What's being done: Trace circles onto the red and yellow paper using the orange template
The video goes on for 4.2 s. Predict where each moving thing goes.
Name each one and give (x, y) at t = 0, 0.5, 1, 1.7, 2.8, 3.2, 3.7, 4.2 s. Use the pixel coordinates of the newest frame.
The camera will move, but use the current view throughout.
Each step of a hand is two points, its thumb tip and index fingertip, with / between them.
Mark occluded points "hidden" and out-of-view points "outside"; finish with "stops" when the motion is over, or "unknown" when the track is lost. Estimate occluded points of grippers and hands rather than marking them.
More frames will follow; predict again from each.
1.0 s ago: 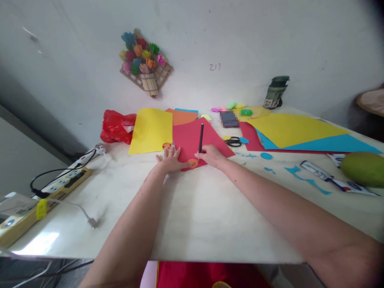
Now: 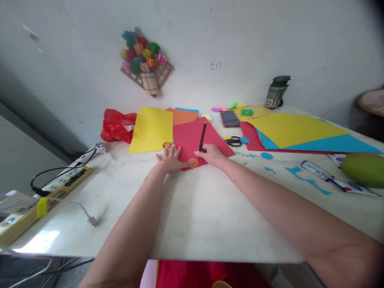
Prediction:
black pencil: (202, 138) (201, 140) (199, 142) (199, 142) (200, 140) (204, 137) (205, 146) (203, 147)
right hand: (195, 152)/(197, 153) (194, 156)/(194, 155) (193, 159)/(194, 157) (193, 159)/(194, 157) (195, 156)/(195, 156) (194, 148)/(193, 149) (193, 160)/(192, 161) (192, 162)/(192, 163)

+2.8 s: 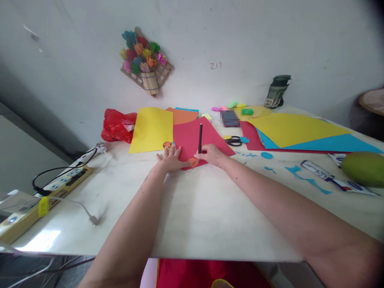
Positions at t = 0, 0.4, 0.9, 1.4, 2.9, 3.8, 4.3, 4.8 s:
right hand: (195, 156)/(195, 156) (194, 148)/(193, 149) (193, 160)/(193, 160) (192, 162)/(192, 162) (192, 162)/(193, 162) (193, 161)/(195, 162) (195, 159)/(196, 160) (196, 156)/(196, 157)

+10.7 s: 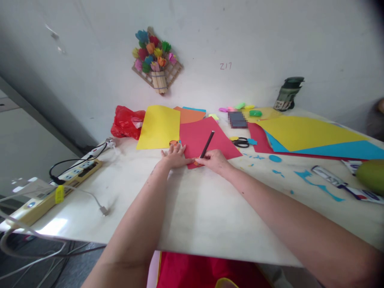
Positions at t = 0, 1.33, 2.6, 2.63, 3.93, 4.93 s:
black pencil: (207, 145) hidden (203, 141) (203, 141) (196, 142) (195, 142)

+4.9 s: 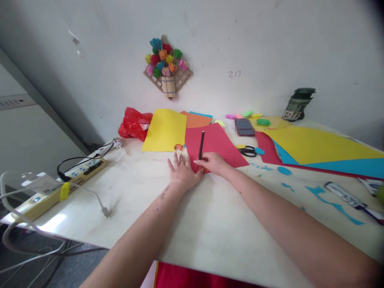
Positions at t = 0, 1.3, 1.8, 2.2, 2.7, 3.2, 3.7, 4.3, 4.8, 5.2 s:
black pencil: (201, 147) (202, 145) (203, 145) (203, 145) (204, 144) (206, 144) (208, 144) (210, 143) (212, 143) (222, 141)
right hand: (196, 162)/(199, 163) (196, 160)/(202, 162) (196, 159)/(203, 162) (196, 159)/(202, 161) (197, 158)/(200, 160) (197, 158)/(202, 160) (198, 157)/(206, 160) (201, 156)/(207, 159) (204, 155)/(207, 157) (212, 149)/(211, 152)

